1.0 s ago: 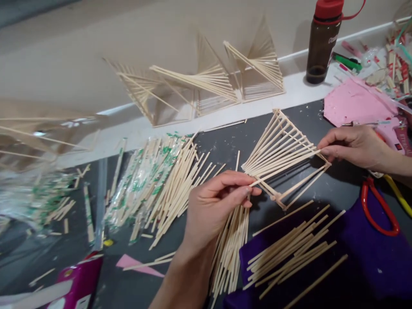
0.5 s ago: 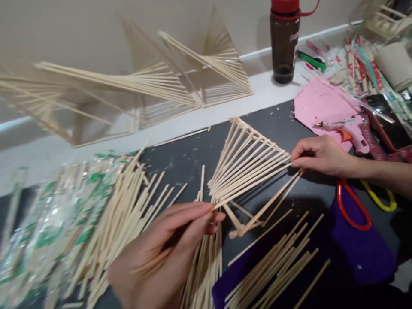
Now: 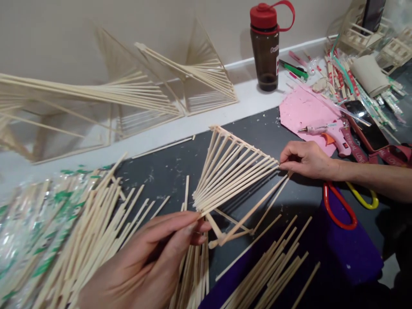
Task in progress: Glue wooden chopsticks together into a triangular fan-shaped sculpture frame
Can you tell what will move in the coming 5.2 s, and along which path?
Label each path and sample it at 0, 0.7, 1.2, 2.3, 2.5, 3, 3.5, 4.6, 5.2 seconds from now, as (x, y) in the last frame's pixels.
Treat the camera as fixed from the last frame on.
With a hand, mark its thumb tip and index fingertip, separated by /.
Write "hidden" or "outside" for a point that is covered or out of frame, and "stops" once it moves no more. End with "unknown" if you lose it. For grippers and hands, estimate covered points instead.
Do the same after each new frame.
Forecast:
left hand: (194, 222)/(191, 217) (198, 220)/(193, 215) (196, 224)/(199, 213) (198, 227)/(201, 221) (199, 227)/(202, 225) (201, 222)/(196, 222) (202, 221)/(199, 219) (200, 223)/(203, 223) (201, 232)/(201, 230)

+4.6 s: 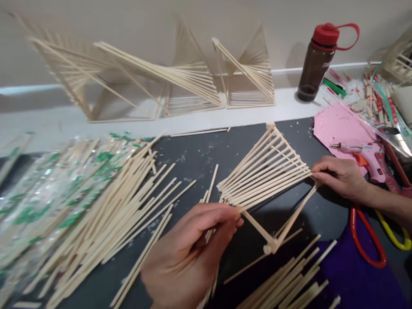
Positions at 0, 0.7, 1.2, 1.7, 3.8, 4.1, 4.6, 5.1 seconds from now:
wooden chopstick: (276, 192) (279, 194) (272, 193) (273, 190) (301, 241) (284, 201) (272, 179) (268, 173)
left hand: (235, 214)/(241, 214) (235, 223)/(239, 221) (232, 216)/(234, 216) (236, 211)/(233, 208) outside/(222, 270) (249, 303)/(244, 268) (259, 255)/(243, 228) (250, 243)/(235, 217)
right hand: (314, 173)/(313, 179) (314, 175)/(313, 180) (311, 173)/(310, 178) (312, 173)/(309, 176) outside/(357, 157) (400, 141)/(379, 141) (382, 172)/(372, 168) unknown

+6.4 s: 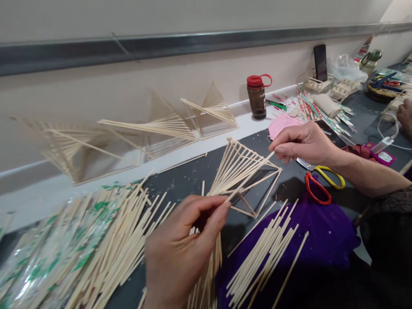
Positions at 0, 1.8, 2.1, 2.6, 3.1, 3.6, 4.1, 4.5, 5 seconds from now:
wooden chopstick: (250, 177) (222, 159) (222, 163) (217, 165) (224, 165) (218, 168) (220, 168) (221, 170) (220, 173)
pink hot glue gun: (304, 141) (304, 141) (304, 141) (304, 141) (304, 141) (304, 141) (304, 141) (308, 135) (315, 138)
left hand: (227, 204)/(228, 203) (190, 194)/(191, 193) (193, 192)/(196, 191) (198, 192)/(202, 191) (203, 193)/(207, 192) (199, 192)/(198, 190) (206, 192)/(202, 189) stops
right hand: (271, 151)/(270, 156) (300, 136)/(300, 148) (303, 219)/(310, 220) (310, 257)/(320, 244) (297, 223)/(305, 223) (292, 194)/(295, 198) (315, 149)/(318, 148) (309, 144)/(315, 142) (315, 147)/(321, 146)

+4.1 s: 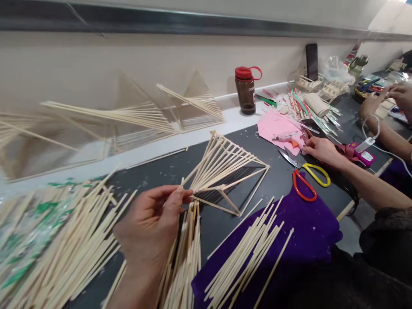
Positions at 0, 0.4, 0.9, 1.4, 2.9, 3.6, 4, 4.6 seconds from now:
wooden chopstick: (201, 165) (202, 167) (201, 171) (211, 174) (215, 168) stops
pink hot glue gun: (292, 138) (297, 134) (303, 136) (291, 141) (279, 140) stops
left hand: (183, 190)/(179, 187) (183, 191)/(180, 189) (184, 192)/(179, 190) (189, 194)/(183, 193) (189, 195)/(193, 198) stops
right hand: (303, 147)/(306, 147) (298, 142)/(303, 141) (303, 145)/(309, 144) (293, 159)/(290, 159) (278, 161)/(287, 175) (278, 158)/(286, 173) stops

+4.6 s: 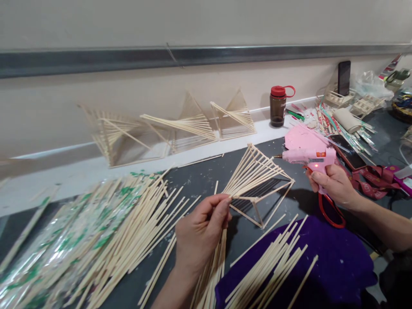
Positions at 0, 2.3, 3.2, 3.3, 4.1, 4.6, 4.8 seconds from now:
wooden chopstick: (251, 177) (251, 184) (253, 178) (252, 178) (255, 182) (259, 184) (259, 184)
pink hot glue gun: (313, 157) (321, 146) stops
left hand: (229, 199)/(230, 201) (228, 199)/(224, 195) (236, 184)/(232, 182) unknown
right hand: (311, 173)/(315, 190) (319, 151)/(329, 156) (262, 164)/(269, 171) (263, 164)/(268, 171) (289, 157)/(282, 157) (288, 178)/(279, 174) (287, 180)/(279, 176)

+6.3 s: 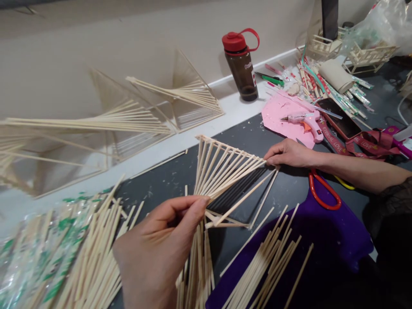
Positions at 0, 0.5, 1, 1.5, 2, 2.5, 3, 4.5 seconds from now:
right hand: (269, 164)/(265, 166) (269, 163)/(267, 167) (270, 164)/(268, 167) (267, 164)/(269, 168) (265, 164)/(271, 167) (265, 164)/(270, 166) (266, 164)/(271, 166) (266, 156)/(267, 159)

